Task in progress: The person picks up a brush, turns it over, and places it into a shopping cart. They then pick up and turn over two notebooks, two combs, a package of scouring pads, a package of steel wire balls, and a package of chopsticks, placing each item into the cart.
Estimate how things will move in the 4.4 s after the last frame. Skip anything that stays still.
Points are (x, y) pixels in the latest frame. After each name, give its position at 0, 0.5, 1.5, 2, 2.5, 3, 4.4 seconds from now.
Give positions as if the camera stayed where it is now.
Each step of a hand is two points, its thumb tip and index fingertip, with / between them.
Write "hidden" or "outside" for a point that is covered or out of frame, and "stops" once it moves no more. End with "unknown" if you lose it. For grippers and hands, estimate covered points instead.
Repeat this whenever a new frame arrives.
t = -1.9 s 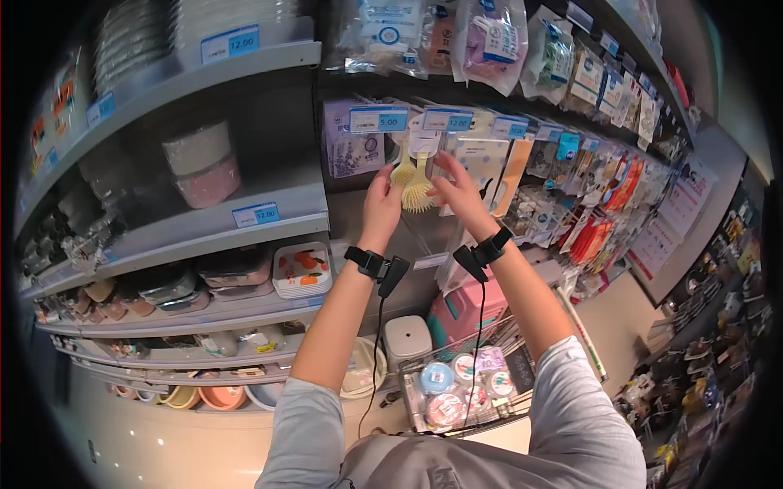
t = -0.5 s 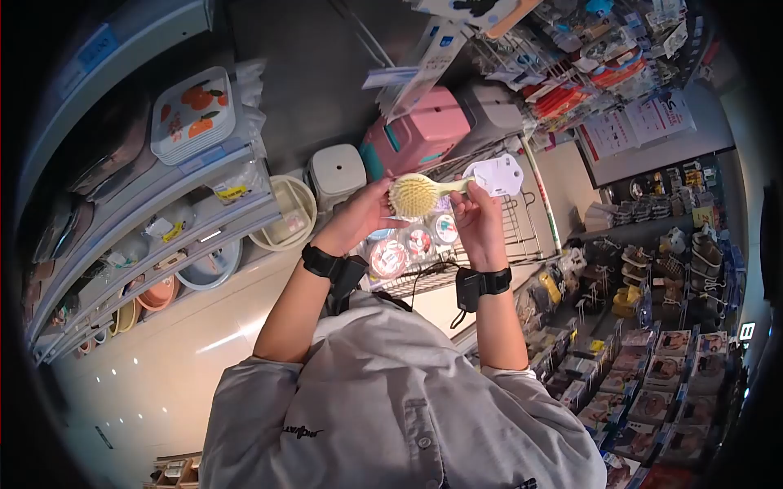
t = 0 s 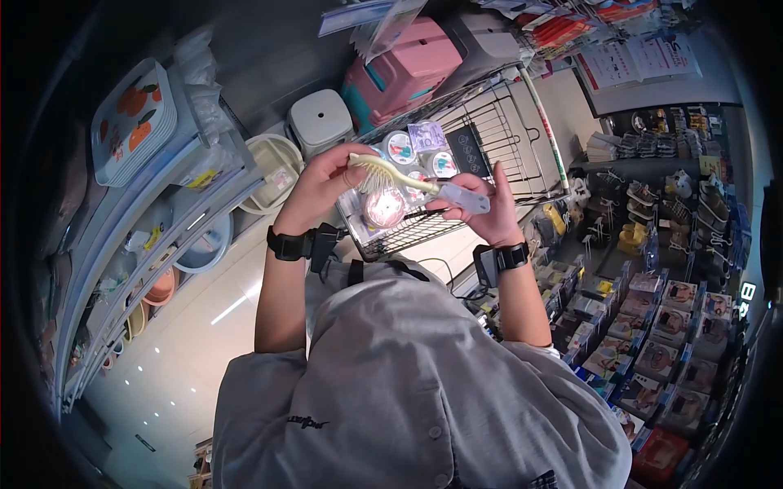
pale yellow hairbrush: (388, 174) (412, 190) (535, 172) (522, 180) (514, 178) (472, 181) (428, 167)
left hand: (365, 167)/(375, 156) (388, 142)/(415, 163) (560, 152)/(550, 140) (554, 163)/(547, 157) (531, 165)/(528, 165) (481, 173)/(473, 161) (458, 124)/(450, 100)
right hand: (498, 161)/(447, 180) (454, 212)/(441, 220) (554, 207)/(543, 200) (530, 204)/(524, 196) (525, 195)/(521, 192) (484, 185)/(481, 176) (471, 135)/(466, 134)

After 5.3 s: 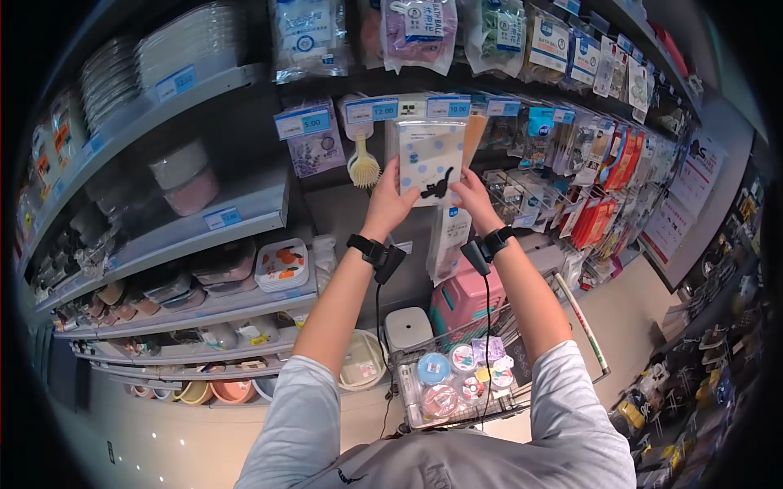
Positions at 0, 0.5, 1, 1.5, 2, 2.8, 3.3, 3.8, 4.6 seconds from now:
polka-dot cat notebook: (429, 159) (462, 171) (522, 294) (545, 338) (567, 341) (568, 343) (566, 339) (566, 341) (544, 338)
left hand: (415, 186)/(396, 155) (443, 203)/(442, 190) (508, 326)/(508, 317) (537, 365)/(531, 353) (562, 370)/(555, 363) (570, 363)/(562, 356) (557, 356)/(551, 352) (576, 369)/(562, 339) (540, 362)/(518, 344)
right hand: (452, 183)/(457, 166) (489, 198)/(486, 192) (556, 315)/(540, 313) (572, 343)/(568, 351) (595, 339)/(590, 344) (587, 334)/(585, 343) (592, 333)/(582, 334) (585, 339)/(568, 320) (570, 348)/(564, 356)

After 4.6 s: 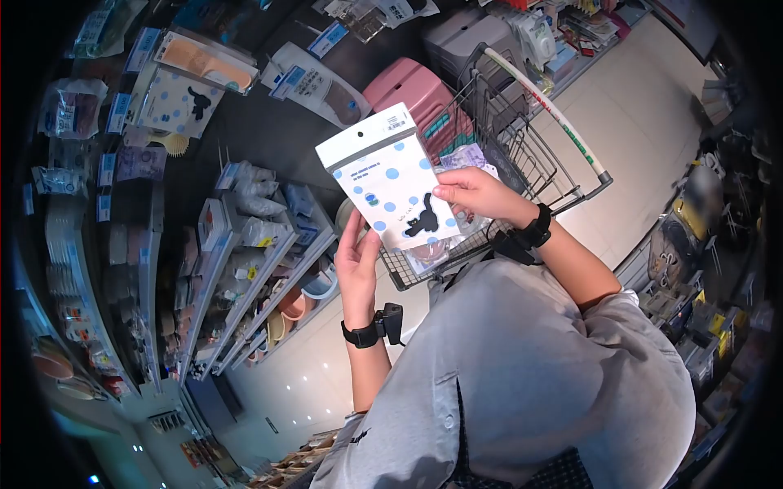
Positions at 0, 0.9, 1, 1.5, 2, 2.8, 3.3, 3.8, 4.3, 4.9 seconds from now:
polka-dot cat notebook: (391, 186) (370, 249) (354, 251) (314, 268) (367, 203) (442, 176) (438, 182) stops
left hand: (375, 233)/(352, 210) (338, 273)/(343, 263) (332, 278)/(336, 269) (302, 283)/(307, 277) (363, 234)/(363, 224) (428, 195)/(420, 198) (379, 213)/(383, 211) (248, 195)/(256, 190) (184, 142)/(169, 132) (175, 132)/(159, 132)
right hand: (436, 193)/(437, 204) (384, 224)/(385, 233) (367, 234)/(365, 239) (336, 279)/(340, 257) (364, 234)/(363, 220) (442, 186)/(442, 190) (437, 202)/(437, 205) (272, 129)/(266, 130) (186, 113)/(188, 88) (178, 101)/(187, 73)

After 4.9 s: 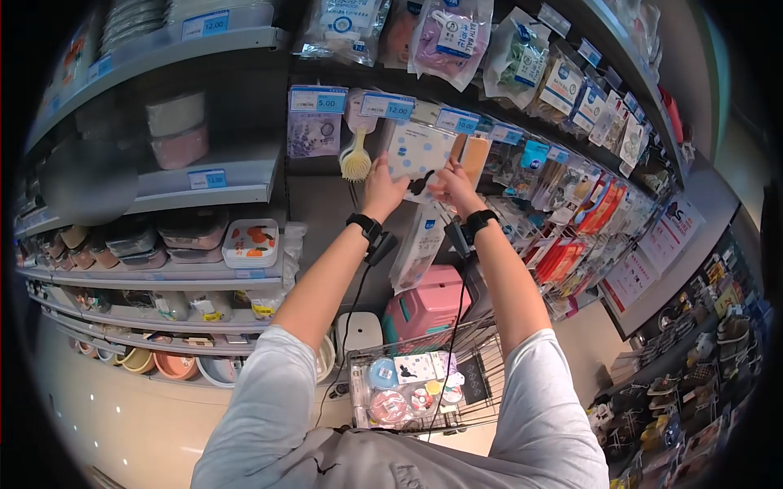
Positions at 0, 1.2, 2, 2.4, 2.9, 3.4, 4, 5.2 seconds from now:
polka-dot cat notebook: (418, 156) (426, 168) (453, 259) (434, 374) (465, 356) (514, 355) (544, 357) (541, 343)
polka-dot cat notebook: hidden (390, 161) (425, 251) (402, 359) (416, 340) (490, 340) (523, 338) (476, 346)
left hand: (404, 177)/(383, 149) (386, 182)/(371, 163) (425, 298)/(428, 278) (394, 384)/(399, 372) (407, 380)/(406, 364) (487, 382)/(481, 368) (516, 364)/(506, 345) (480, 363)/(500, 356)
right hand: (439, 171)/(446, 159) (445, 180)/(443, 174) (473, 283)/(472, 267) (448, 386)/(448, 380) (487, 368)/(483, 361) (537, 371)/(534, 362) (566, 368)/(558, 361) (551, 345)/(530, 348)

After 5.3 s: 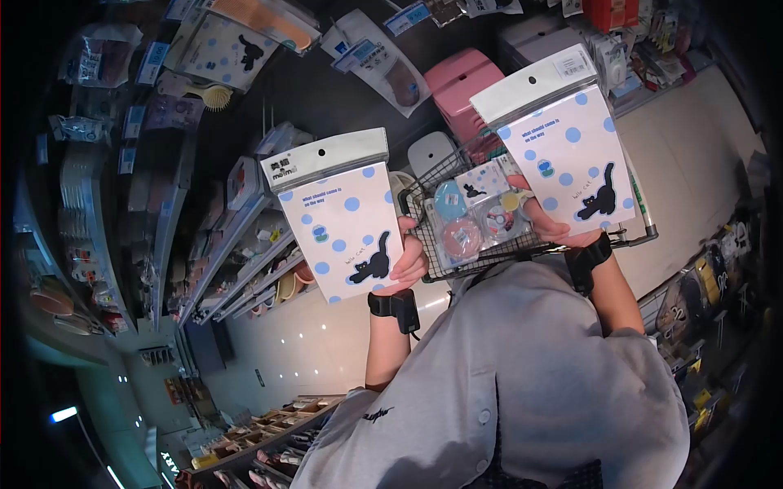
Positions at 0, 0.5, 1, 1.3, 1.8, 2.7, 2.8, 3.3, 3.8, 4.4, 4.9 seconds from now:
polka-dot cat notebook: (559, 148) (560, 151) (541, 153) (502, 169) (549, 147) (535, 168) (535, 169) (503, 160) (570, 164) (553, 167) (514, 172)
polka-dot cat notebook: (339, 219) (352, 213) (387, 201) (387, 195) (362, 208) (428, 209) (429, 210) (413, 182) (357, 224) (351, 231) (362, 225)
left hand: (373, 231)/(410, 220) (393, 234)/(427, 217) (403, 214)/(433, 205) (397, 212)/(423, 201) (378, 218)/(410, 196) (362, 228)/(422, 188) (365, 234)/(418, 195) (404, 219)/(396, 194) (379, 223)/(409, 206) (381, 235)/(407, 216) (368, 230)/(389, 219)
right hand: (567, 159)/(509, 178) (560, 164)/(508, 182) (549, 175)/(524, 173) (531, 172)/(521, 175) (551, 170)/(515, 171) (578, 156)/(520, 151) (577, 159)/(521, 153) (537, 173)/(523, 160) (562, 167)/(520, 171) (549, 174)/(501, 189) (515, 175)/(468, 201)

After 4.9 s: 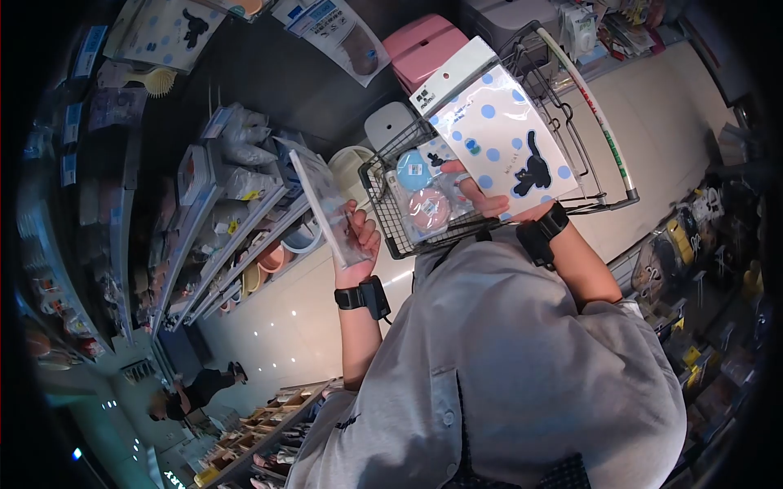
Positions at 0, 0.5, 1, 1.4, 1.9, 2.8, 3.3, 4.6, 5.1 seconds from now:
polka-dot cat notebook: (498, 133) (390, 160) (316, 213) (316, 204) (369, 199) (449, 149) (450, 155) (424, 158) (424, 158)
polka-dot cat notebook: (325, 204) (325, 197) (273, 185) (273, 185) (362, 178) (463, 142) (464, 146) hidden hidden
left hand: (333, 210)/(355, 195) (327, 221)/(322, 210) (289, 225)/(308, 211) (286, 219)/(286, 204) (359, 211)/(361, 202) (432, 155)/(429, 163) (428, 161)/(423, 163) (241, 140)/(257, 129) (170, 60)/(173, 35)
right hand: (499, 137)/(447, 168) (401, 156)/(355, 198) (327, 210)/(307, 241) (381, 198)/(367, 212) (396, 212)/(410, 188) (453, 156)/(454, 168) (455, 167)/(456, 180) (336, 57)/(336, 61) outside

